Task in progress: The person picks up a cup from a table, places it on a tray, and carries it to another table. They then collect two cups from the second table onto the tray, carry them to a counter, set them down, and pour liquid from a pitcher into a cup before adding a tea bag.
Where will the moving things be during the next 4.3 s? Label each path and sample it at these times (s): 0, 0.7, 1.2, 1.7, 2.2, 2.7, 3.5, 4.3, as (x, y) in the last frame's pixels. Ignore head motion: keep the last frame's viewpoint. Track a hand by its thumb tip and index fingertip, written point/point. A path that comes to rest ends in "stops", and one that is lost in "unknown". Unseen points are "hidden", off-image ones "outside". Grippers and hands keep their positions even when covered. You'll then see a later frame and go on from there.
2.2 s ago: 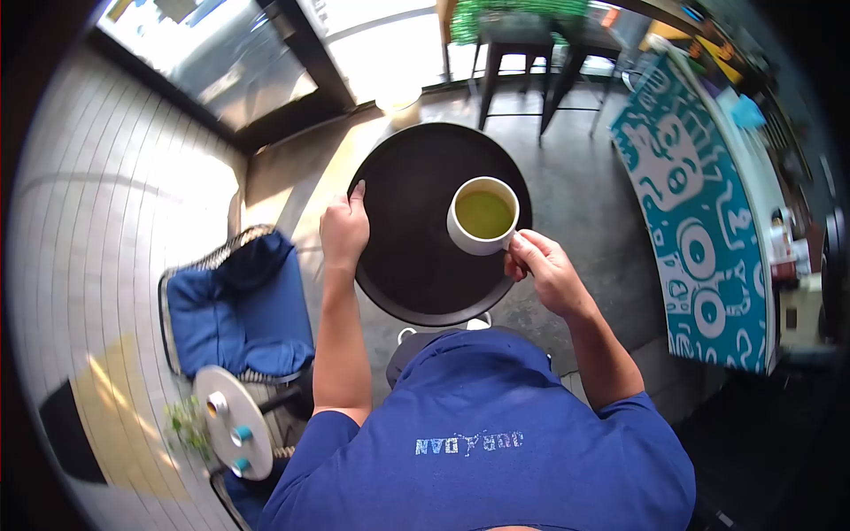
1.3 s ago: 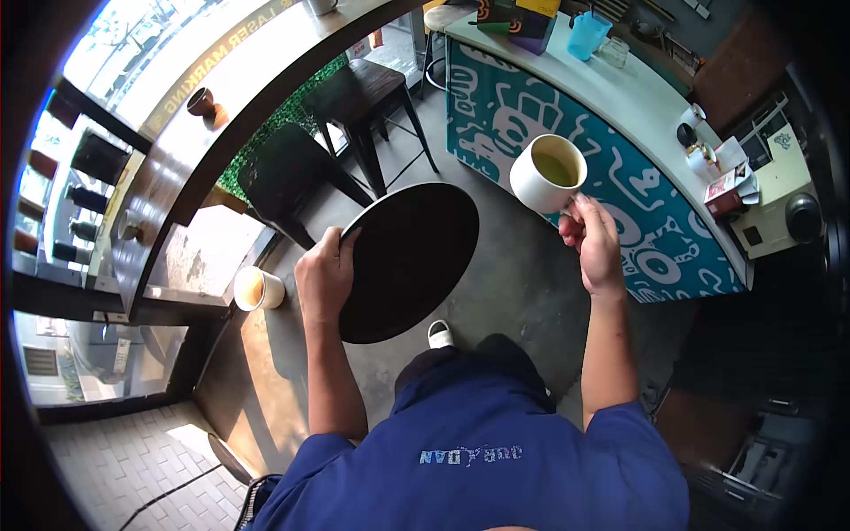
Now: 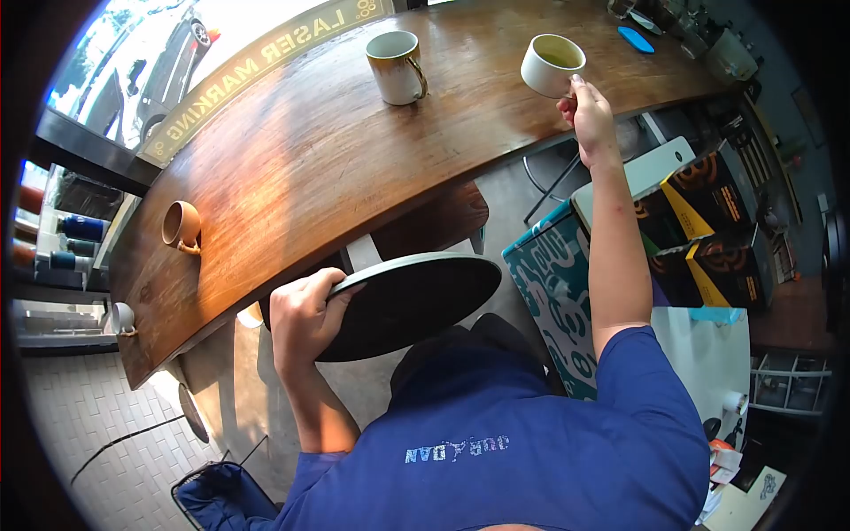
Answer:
round dark serving tray: (402, 307) (443, 264) (451, 269) (451, 271) (453, 272) (440, 312) outside outside
wide white mug: (552, 65) (552, 41) (554, 37) stops
left hand: (353, 282)/(342, 278) (392, 242)/(374, 240) (401, 252)/(386, 249) (400, 256)/(385, 255) (399, 259)/(383, 260) (375, 340)/(363, 343) outside outside
right hand: (576, 75)/(560, 85) (567, 47)/(557, 58) (568, 42)/(562, 54) (568, 40)/(565, 52) (569, 35)/(564, 47) (527, 92)/(537, 96) (287, 516)/(295, 514) outside

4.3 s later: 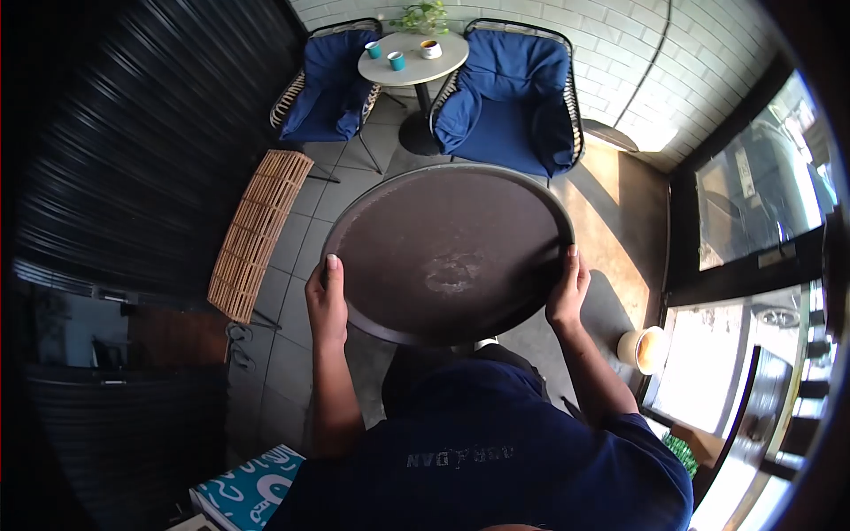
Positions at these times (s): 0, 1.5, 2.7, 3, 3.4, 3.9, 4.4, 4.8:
round dark serving tray: (448, 255) (338, 61) (331, 82) (362, 101) (478, 184) (615, 287) (680, 281) (684, 299)
teal cup with white interior: (396, 61) (396, 61) (405, 57) (451, 121) (539, 296) (640, 395) (679, 364) (688, 354)
left hand: (331, 252)/(345, 267) (303, 65)/(300, 66) (306, 78)/(303, 77) (353, 84)/(351, 80) (480, 150)/(481, 141) (616, 241)/(622, 236) (676, 255)/(681, 247) (675, 271)/(681, 263)
right hand: (574, 244)/(559, 263) (397, 67)/(408, 56) (387, 58)/(406, 46) (433, 113)/(461, 102) (532, 272)/(566, 287) (638, 374)/(656, 390) (682, 348)/(686, 358) (697, 343)/(688, 346)

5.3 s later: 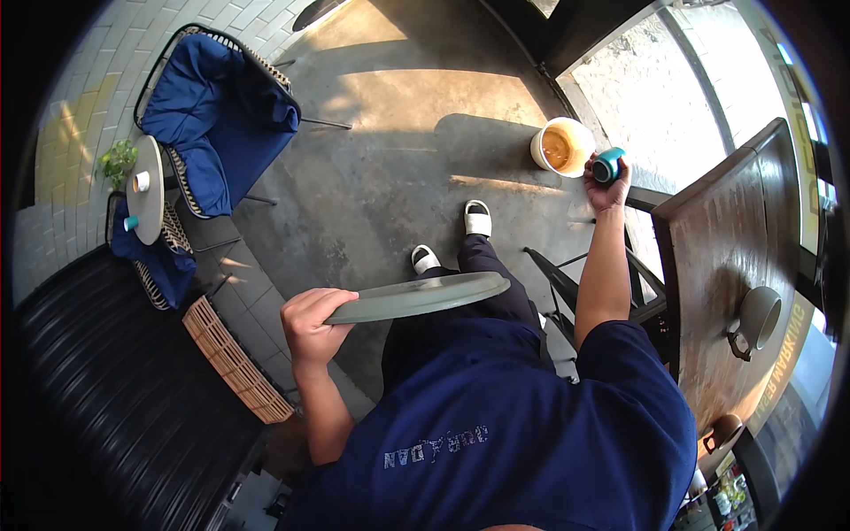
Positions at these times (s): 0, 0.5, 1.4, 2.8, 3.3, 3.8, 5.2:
round dark serving tray: (355, 306) (323, 330) (212, 309) (139, 310) (141, 298) (137, 299) (244, 284)
teal cup with white interior: (607, 166) (501, 204) (162, 315) (130, 294) (139, 290) (134, 288) (241, 246)
teal cup with white interior: (130, 223) (130, 223) (130, 223) (130, 223) (133, 219) (120, 232) (282, 401)
right hand: (621, 154)/(596, 150) (470, 206)/(507, 179) (173, 327)/(151, 307) (103, 269)/(101, 257) (139, 228)/(136, 207) (124, 237)/(122, 223) (289, 376)/(310, 379)

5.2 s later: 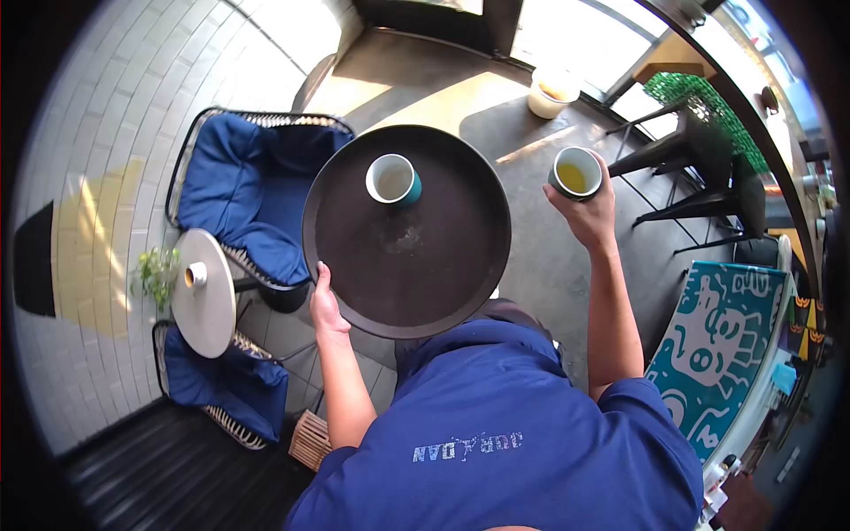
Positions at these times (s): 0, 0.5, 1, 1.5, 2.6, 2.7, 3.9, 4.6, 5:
round dark serving tray: (406, 231) (460, 104) (469, 52) (495, 46) (474, 87) (476, 82) (462, 93) (395, 245) (373, 379)
teal cup with white interior: (393, 181) (461, 65) (457, 27) (472, 26) (447, 51) (448, 45) (427, 53) (332, 208) (313, 377)
teal cup with white interior: (575, 174) (604, 80) (587, 50) (584, 38) (567, 8) (536, 22) (479, 114) (428, 274) (416, 393)
left hand: (321, 259)/(335, 255) (375, 103)/(394, 110) (399, 45)/(411, 57) (441, 47)/(449, 58) (419, 119)/(428, 130) (421, 117)/(431, 126) (403, 156)/(413, 161) (374, 339)/(383, 332) (403, 448)/(407, 437)
right hand: (552, 182)/(575, 152) (584, 88)/(610, 80) (577, 50)/(589, 53) (581, 32)/(577, 45) (559, 38)/(555, 4) (534, 54)/(513, 21) (486, 17)/(480, 21) (377, 128)/(370, 144) (305, 296)/(311, 303)

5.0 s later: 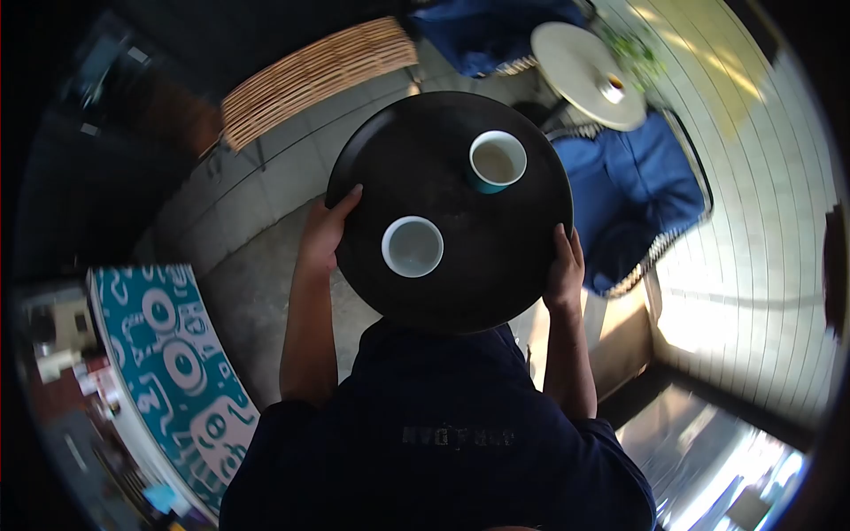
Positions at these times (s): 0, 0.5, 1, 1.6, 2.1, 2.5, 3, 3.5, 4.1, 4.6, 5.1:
round dark serving tray: (449, 212) (270, 165) (143, 202) (93, 200) (76, 217) (69, 227) (62, 239) (63, 262) (61, 285) (58, 299) (65, 334)
teal cup with white interior: (495, 162) (269, 105) (135, 162) (85, 184) (69, 204) (63, 219) (57, 238) (58, 260) (56, 287) (55, 305) (62, 339)
teal cup with white interior: (412, 247) (258, 213) (145, 230) (93, 220) (77, 231) (70, 239) (63, 248) (65, 266) (62, 290) (59, 303) (66, 333)
left hand: (360, 183)/(361, 185) (205, 203)/(218, 202) (118, 244)/(129, 243) (84, 243)/(89, 244) (69, 252)/(74, 252) (64, 257)/(69, 259) (59, 266)/(64, 268) (63, 287)/(68, 289) (63, 309)/(67, 309) (61, 321)/(65, 321) (69, 352)/(73, 351)
right hand: (562, 223)/(548, 213) (349, 89)/(345, 96) (166, 133)/(171, 135) (100, 147)/(103, 150) (78, 175)/(82, 176) (69, 193)/(72, 196) (60, 212)/(63, 216) (59, 237)/(61, 240) (55, 265)/(57, 268) (52, 283)/(55, 286) (57, 321)/(61, 324)

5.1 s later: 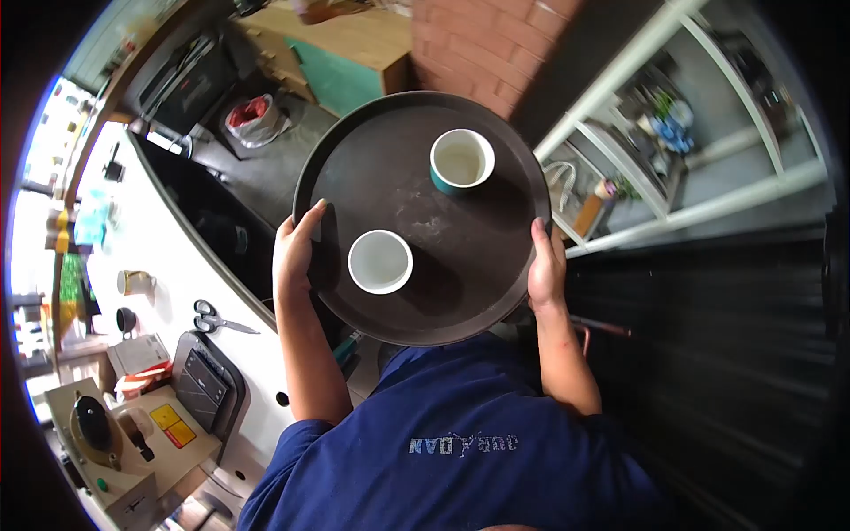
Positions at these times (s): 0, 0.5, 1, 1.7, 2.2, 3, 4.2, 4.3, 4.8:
round dark serving tray: (422, 219) (308, 154) (265, 94) (170, 154) (151, 191) (146, 203) (145, 212) (146, 213) (153, 220)
teal cup with white interior: (461, 161) (321, 93) (261, 54) (156, 131) (139, 176) (135, 200) (130, 208) stops
teal cup with white interior: (380, 262) (285, 199) (248, 131) (172, 178) (160, 204) (152, 216) (125, 228) (128, 242) (149, 305)
left hand: (321, 199)/(325, 207) (230, 176)/(240, 183) (201, 139)/(210, 143) (141, 217)/(144, 216) (143, 245)/(147, 249) (139, 253)/(144, 271) (127, 217)/(122, 239) (129, 230)/(125, 253) (145, 292)/(149, 313)
right hand: (542, 216)/(530, 199) (405, 93)/(396, 92) (327, 28)/(323, 39) (191, 87)/(192, 100) (155, 135)/(158, 145) (147, 157)/(152, 167) (146, 173)/(138, 174) (144, 176)/(132, 171) (144, 183)/(135, 174)

